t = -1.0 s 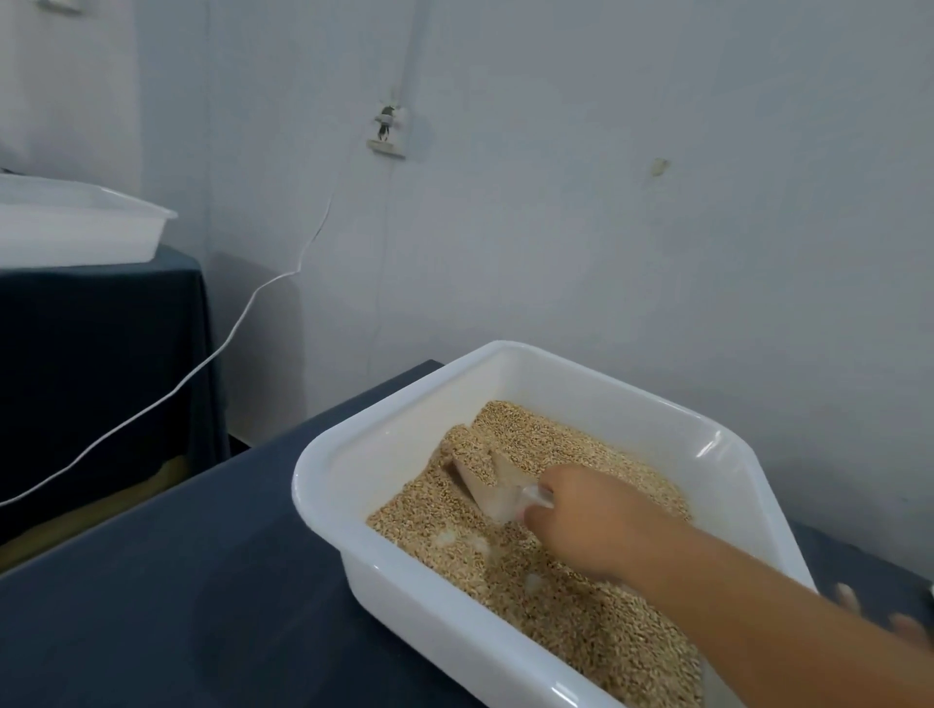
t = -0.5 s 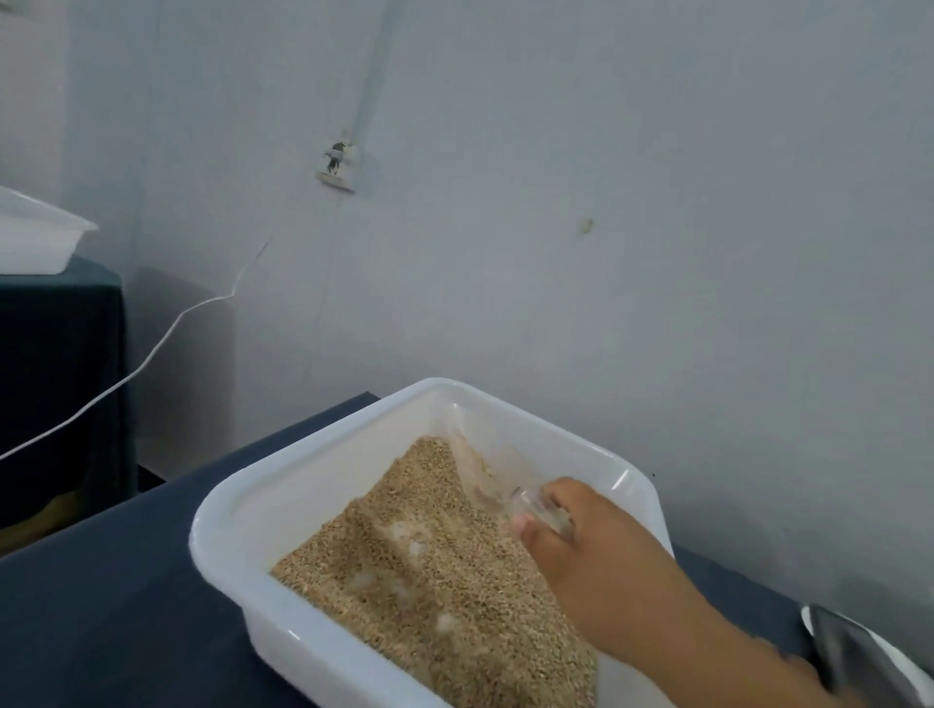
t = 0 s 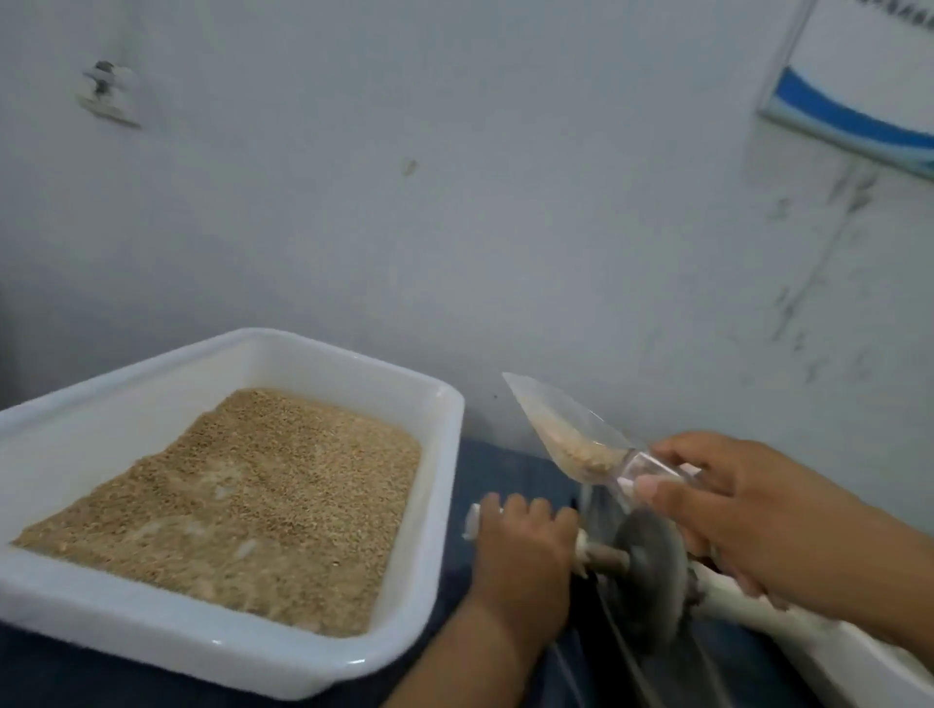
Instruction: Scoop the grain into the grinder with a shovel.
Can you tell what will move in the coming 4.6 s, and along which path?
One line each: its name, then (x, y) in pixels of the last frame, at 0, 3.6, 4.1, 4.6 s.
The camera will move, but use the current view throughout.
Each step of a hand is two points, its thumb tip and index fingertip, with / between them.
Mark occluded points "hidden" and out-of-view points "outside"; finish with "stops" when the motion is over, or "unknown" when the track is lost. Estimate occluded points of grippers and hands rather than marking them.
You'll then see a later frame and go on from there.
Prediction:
clear plastic scoop: (581, 441) (296, 466) (265, 447) (532, 390)
metal grinding wheel with handles: (649, 577) hidden hidden (653, 499)
right hand: (635, 481)/(639, 498) (335, 463)/(354, 473) (295, 452)/(306, 451) (594, 442)/(566, 418)

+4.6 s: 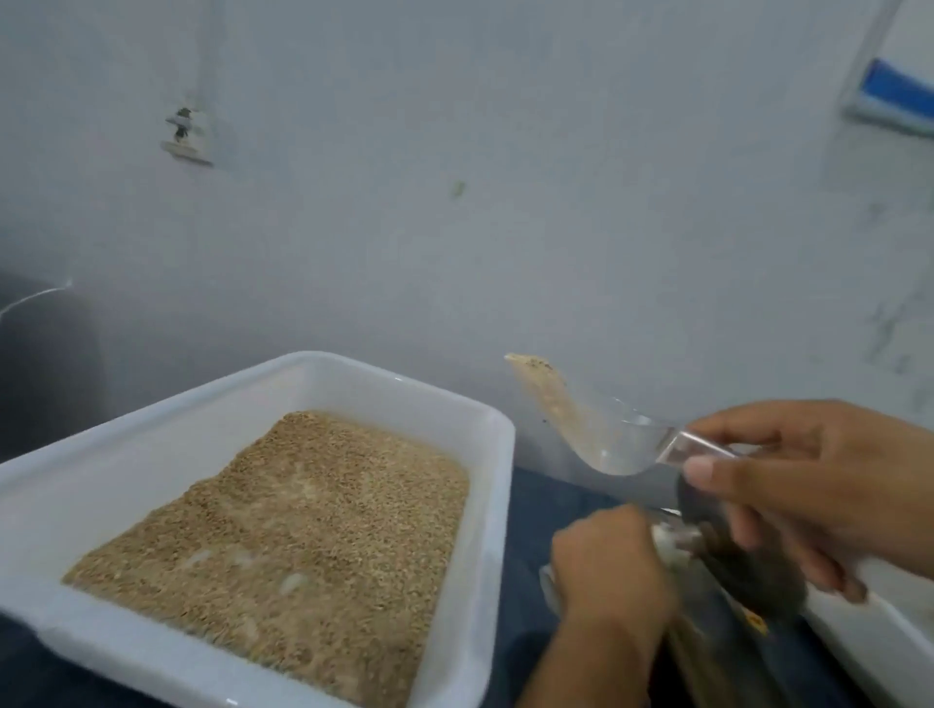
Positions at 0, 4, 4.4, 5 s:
clear plastic scoop: (606, 429) hidden (331, 566) (331, 566)
metal grinding wheel with handles: (741, 552) (731, 501) (716, 487) (733, 502)
boat-shaped metal grinder trough: (718, 654) (718, 654) (718, 654) outside
left hand: (653, 558)/(641, 556) (656, 522)/(634, 525) (636, 517)/(618, 504) (650, 523)/(636, 518)

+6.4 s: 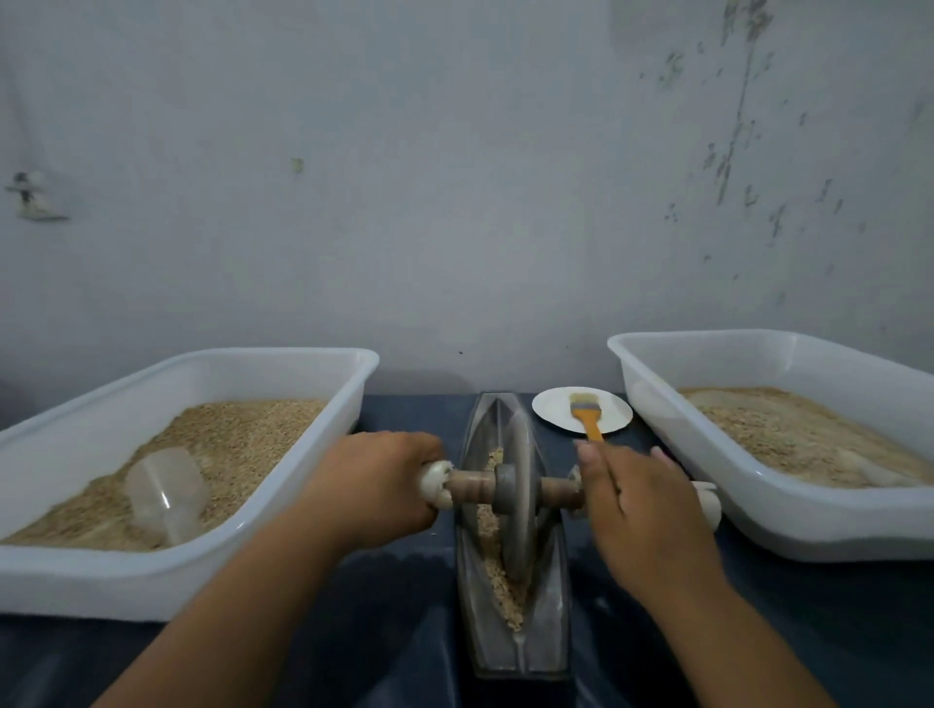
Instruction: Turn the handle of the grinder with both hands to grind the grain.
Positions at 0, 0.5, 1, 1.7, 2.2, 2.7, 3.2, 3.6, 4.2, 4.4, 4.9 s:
metal grinding wheel with handles: (518, 491) (530, 500) (516, 490) (513, 455) (497, 432) (518, 510) (507, 466) (511, 434) (517, 505) (514, 470) (509, 437)
left hand: (436, 500)/(434, 478) (465, 430)/(437, 474) (481, 432)/(455, 477) (436, 407)/(421, 422) (430, 441)/(428, 427) (399, 497)/(420, 423) (412, 460)/(424, 398) (426, 431)/(432, 382) (422, 484)/(433, 434) (420, 461)/(434, 400) (429, 430)/(436, 382)
right hand: (589, 442)/(578, 490) (570, 445)/(591, 510) (565, 432)/(592, 489) (567, 401)/(580, 436) (534, 382)/(559, 419) (577, 443)/(595, 467) (555, 402)/(577, 445) (549, 380)/(573, 420) (569, 437)/(602, 492) (561, 410)/(582, 453) (550, 385)/(573, 420)

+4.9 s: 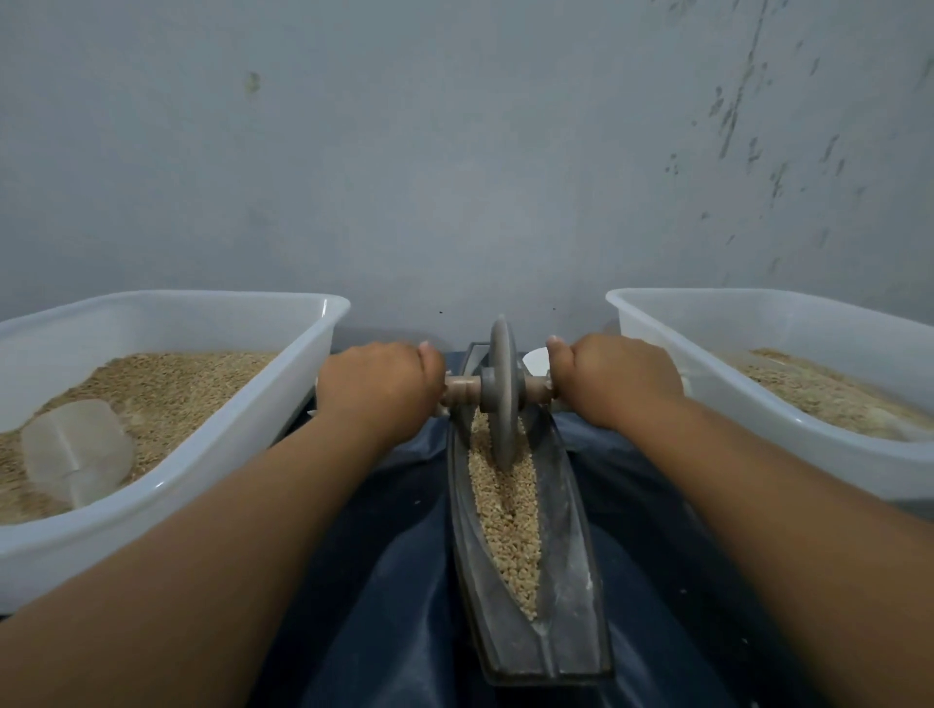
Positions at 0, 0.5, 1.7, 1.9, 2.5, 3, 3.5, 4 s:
metal grinding wheel with handles: (502, 391) (536, 473) (518, 449) (527, 484) (504, 374) (520, 466) (515, 410) (518, 410)
left hand: (409, 383)/(418, 328) (414, 430)/(430, 370) (407, 438)/(426, 367) (394, 480)/(419, 405) (406, 362)/(408, 338) (394, 462)/(422, 390) (415, 388)/(429, 337) (416, 388)/(432, 340)
right hand: (553, 331)/(576, 373) (608, 396)/(637, 470) (586, 384)/(614, 437) (601, 402)/(647, 488) (560, 314)/(580, 367) (595, 390)/(639, 467) (578, 349)/(600, 409) (592, 360)/(591, 396)

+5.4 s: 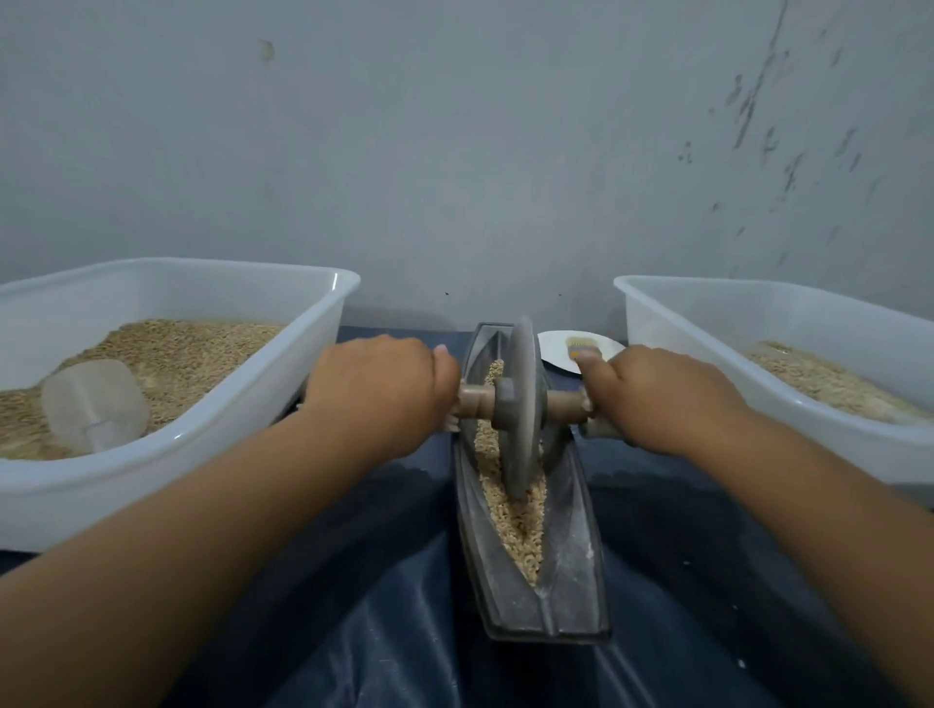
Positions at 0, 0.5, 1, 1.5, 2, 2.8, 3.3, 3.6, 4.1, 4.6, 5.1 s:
metal grinding wheel with handles: (522, 406) (529, 434) (514, 355) (529, 450) (520, 375) (538, 449) (513, 363) (509, 375) (532, 448) (521, 362) (525, 413)
left hand: (414, 389)/(434, 343) (411, 409)/(442, 345) (425, 337)/(430, 305) (419, 397)/(343, 423) (437, 337)/(447, 299) (399, 429)/(433, 355) (421, 340)/(434, 292) (418, 358)/(425, 316) (378, 445)/(385, 393) (420, 331)/(431, 297) (411, 402)/(432, 346)
right hand: (584, 351)/(603, 401) (604, 358)/(645, 406) (572, 305)/(587, 362) (611, 365)/(671, 444) (586, 321)/(605, 381) (638, 375)/(677, 430) (588, 311)/(609, 369) (586, 317)/(612, 374) (637, 373)/(695, 456) (600, 316)/(614, 372) (606, 354)/(639, 418)

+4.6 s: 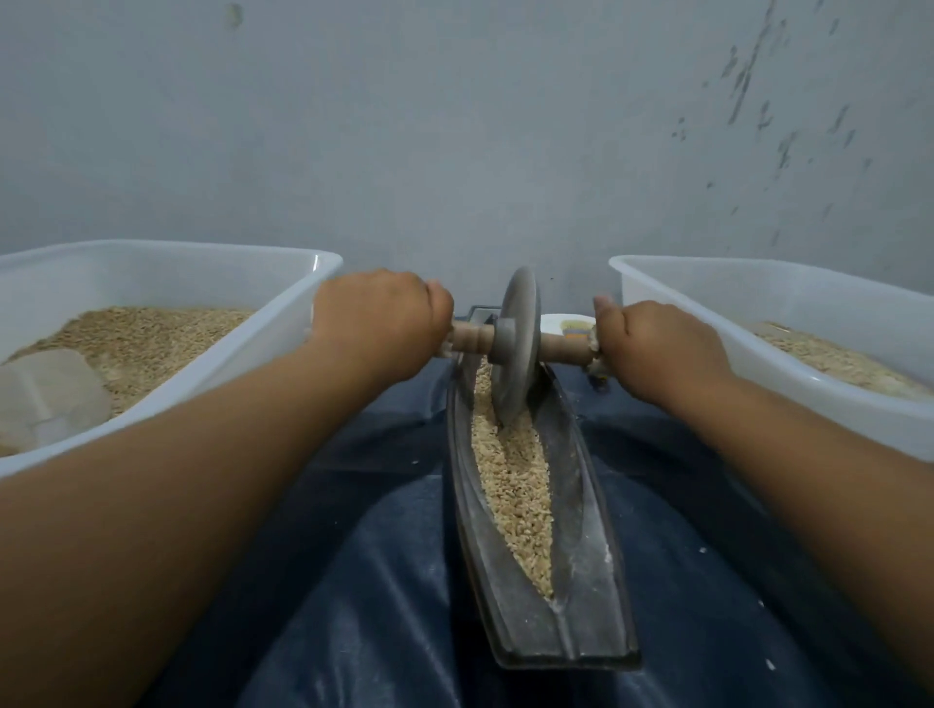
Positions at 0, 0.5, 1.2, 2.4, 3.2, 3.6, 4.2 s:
metal grinding wheel with handles: (517, 345) (523, 399) (510, 355) (512, 343) (539, 437) (510, 336) (521, 407)
left hand: (407, 314)/(418, 277) (399, 389)/(421, 327) (421, 324)/(430, 287) (420, 317)/(437, 266) (337, 446)/(382, 369) (415, 311)/(426, 270) (389, 400)/(409, 348)
right hand: (600, 294)/(615, 354) (610, 333)/(645, 401) (583, 293)/(610, 351) (582, 293)/(600, 352) (642, 352)/(678, 445) (592, 286)/(604, 347) (614, 344)/(648, 425)

